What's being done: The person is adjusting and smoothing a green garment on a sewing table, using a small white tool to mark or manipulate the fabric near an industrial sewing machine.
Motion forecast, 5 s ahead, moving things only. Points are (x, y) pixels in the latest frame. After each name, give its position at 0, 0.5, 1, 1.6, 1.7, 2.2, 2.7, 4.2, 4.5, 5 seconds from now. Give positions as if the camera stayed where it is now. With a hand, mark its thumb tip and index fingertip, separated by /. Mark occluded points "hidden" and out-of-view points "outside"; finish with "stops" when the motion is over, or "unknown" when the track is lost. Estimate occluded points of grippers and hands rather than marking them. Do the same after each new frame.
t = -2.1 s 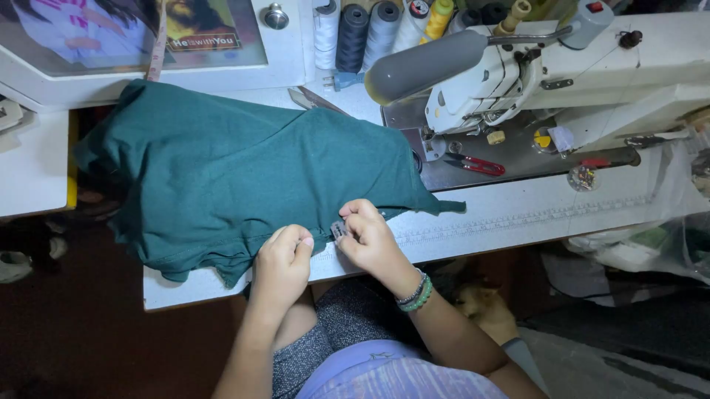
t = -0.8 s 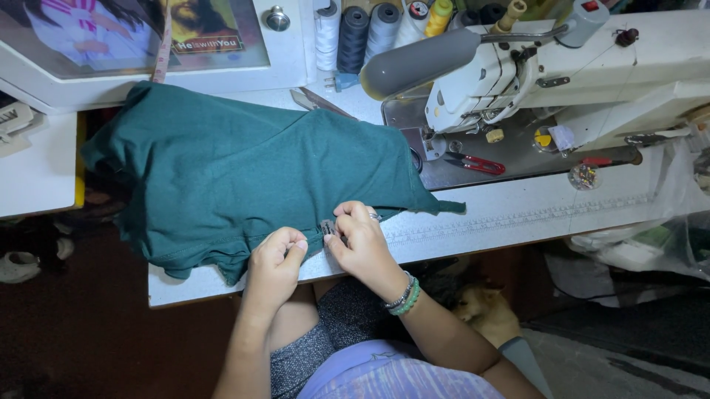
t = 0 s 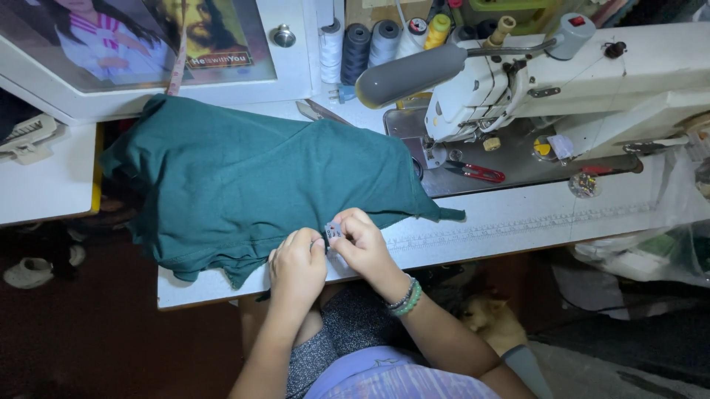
small razor blade: (333, 231) (326, 235) (327, 234) (321, 247) (321, 244) (317, 234) (395, 223) (409, 186) (412, 188) (375, 207)
left hand: (321, 241)/(317, 242) (313, 243)/(314, 247) (302, 245)/(305, 245) (292, 247)/(297, 248) (292, 247)/(297, 248) (294, 248)/(298, 249) (261, 252)/(264, 243) (263, 202)/(238, 167) (369, 226)/(343, 219) (348, 219)/(344, 224)
right hand: (334, 236)/(346, 245) (327, 241)/(340, 248) (328, 241)/(342, 249) (325, 250)/(337, 256) (325, 250)/(338, 254) (317, 242)/(332, 248) (393, 228)/(401, 233) (405, 192)/(408, 198) (407, 194)/(414, 200) (369, 216)/(381, 221)

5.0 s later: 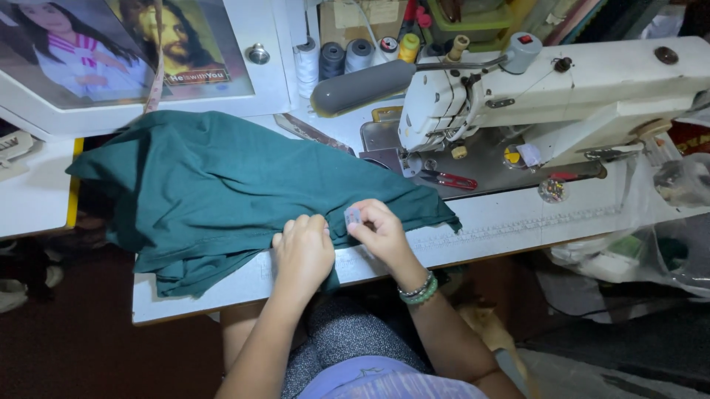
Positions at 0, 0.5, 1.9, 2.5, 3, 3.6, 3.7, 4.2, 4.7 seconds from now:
green garment: (242, 193) (243, 193) (243, 193) (243, 194) (241, 191) (224, 225) (238, 209) (247, 199) (248, 196)
small razor blade: (353, 217) (338, 226) (334, 234) (331, 238) (418, 221) (468, 220) (449, 202) (361, 209) (371, 178)
left hand: (327, 231)/(324, 235) (318, 234)/(318, 235) (302, 244)/(306, 244) (294, 248)/(298, 248) (244, 247)/(227, 232) (66, 293)/(23, 292) (112, 274)/(94, 258) (218, 212)/(194, 179) (246, 223)/(241, 210)
right hand: (347, 226)/(358, 231) (339, 232)/(352, 238) (338, 240)/(350, 242) (336, 244)/(347, 248) (418, 231)/(427, 234) (463, 225)/(480, 239) (444, 209)/(451, 217) (360, 214)/(375, 223) (369, 184)/(375, 187)

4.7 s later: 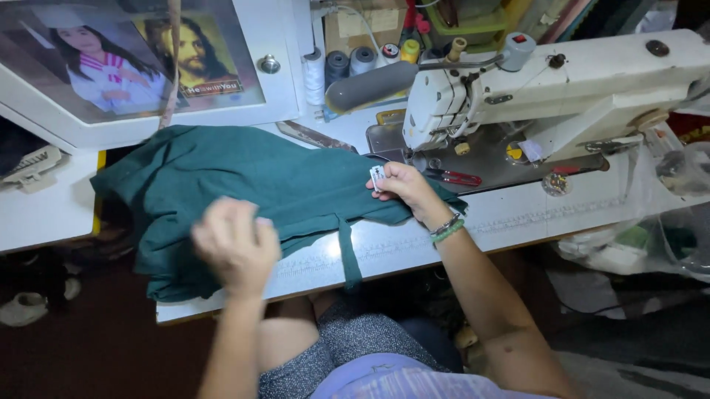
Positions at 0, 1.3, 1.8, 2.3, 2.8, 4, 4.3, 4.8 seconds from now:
small razor blade: (377, 176) (341, 216) (338, 217) (337, 216) (335, 218) (351, 210) (349, 217) (334, 221)
left hand: (261, 222)/(256, 209) (322, 225)/(329, 224) (320, 227)/(327, 225) (316, 227)/(324, 226) (314, 228)/(322, 227) (336, 235)/(320, 229) (327, 228)/(326, 226) (320, 228)/(322, 226)
right hand: (375, 182)/(381, 185) (342, 221)/(353, 228) (339, 224)/(351, 231) (337, 223)/(349, 230) (334, 226)/(348, 230) (349, 217)/(360, 226) (344, 226)/(354, 232) (334, 227)/(347, 232)

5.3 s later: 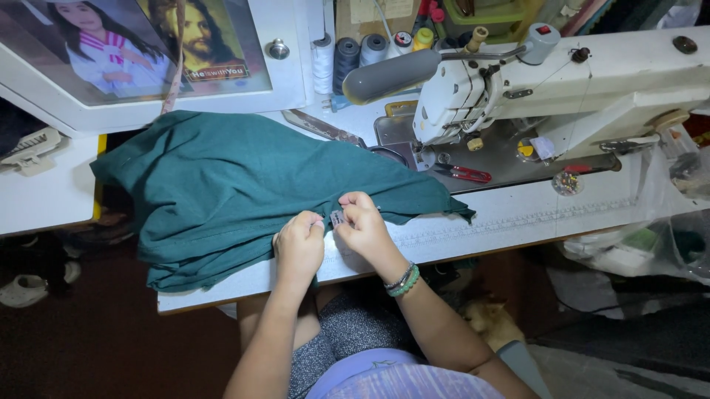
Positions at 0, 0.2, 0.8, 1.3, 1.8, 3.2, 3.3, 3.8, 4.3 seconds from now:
small razor blade: (336, 218) (335, 216) (331, 218) (336, 222) (336, 219) (321, 222) (326, 230) (318, 225) (316, 226)
left hand: (318, 222)/(321, 222) (316, 223)/(320, 222) (308, 225)/(314, 224) (298, 232)/(305, 232) (314, 223)/(316, 222) (303, 231)/(309, 227) (298, 232)/(303, 227) (295, 236)/(301, 233) (286, 241)/(292, 238)
right hand: (338, 225)/(351, 228) (334, 224)/(348, 228) (331, 225)/(346, 228) (337, 229)/(349, 230) (336, 226)/(346, 232) (320, 229)/(334, 233) (327, 236)/(337, 238) (319, 234)/(332, 236) (316, 237)/(332, 238)

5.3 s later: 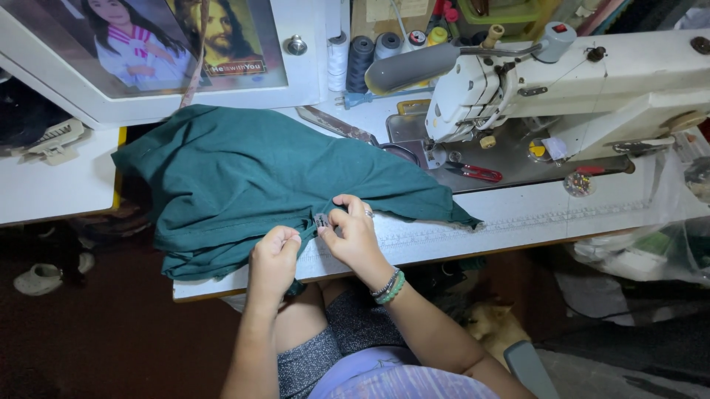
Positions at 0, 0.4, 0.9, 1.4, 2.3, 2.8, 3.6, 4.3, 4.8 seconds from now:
green garment: (274, 183) (277, 184) (274, 184) (278, 195) (331, 213) (322, 208) (311, 209) (319, 213) (363, 225)
small razor blade: (322, 221) (351, 220) (415, 200) (383, 237) (563, 236) (498, 210) (463, 202) (447, 191) (447, 190)
gray sewing machine lamp: (412, 69) (412, 69) (412, 69) (412, 69) (412, 69) (412, 69) (412, 69) (413, 70) (439, 104)
left hand: (293, 239)/(299, 236) (294, 250)/(300, 248) (192, 228)/(169, 225) (127, 230)/(111, 236) (215, 238)/(186, 218) (172, 125)/(134, 132) (228, 188)/(189, 177) (425, 118)/(385, 65) (421, 97)/(407, 108)
right hand: (321, 230)/(335, 233) (349, 233)/(354, 230) (415, 208)/(423, 211) (383, 248)/(398, 253) (561, 247)/(559, 235) (492, 219)/(491, 198) (460, 207)/(466, 216) (443, 199)/(454, 207) (443, 196)/(453, 203)

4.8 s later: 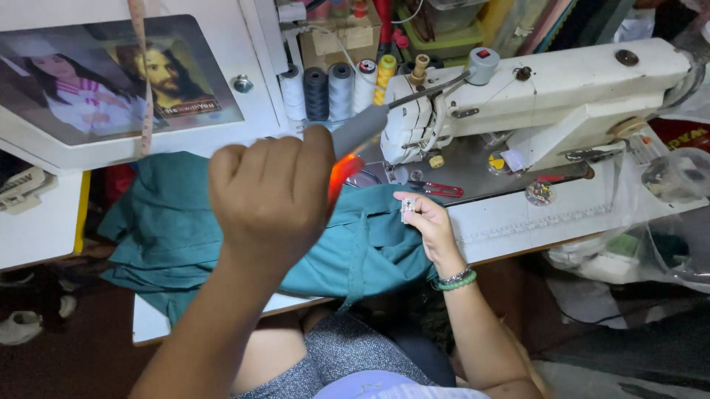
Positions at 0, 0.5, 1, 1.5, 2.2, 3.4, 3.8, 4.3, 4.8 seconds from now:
green garment: (327, 249) (265, 234) (261, 239) (263, 238) (263, 233) (268, 231) (264, 231) stops
small razor blade: (407, 208) (432, 205) (413, 235) (391, 240) (409, 215) (362, 251) (358, 251) stops
gray sewing machine lamp: (346, 137) (364, 163) stops
left hand: (318, 134)/(311, 144) (369, 258)/(337, 239) (309, 287)/(294, 296) (145, 263)/(149, 269) (130, 284)/(123, 288) (342, 260)/(342, 260) (340, 261)/(341, 262) (333, 264)/(336, 264) (333, 266)/(337, 266)
right hand: (404, 215)/(413, 221) (427, 211)/(429, 214) (416, 242)/(429, 250) (389, 249)/(403, 254) (406, 221)/(410, 227) (362, 257)/(374, 262) (356, 256)/(370, 262) (359, 262)/(373, 267) (354, 260)/(367, 264)

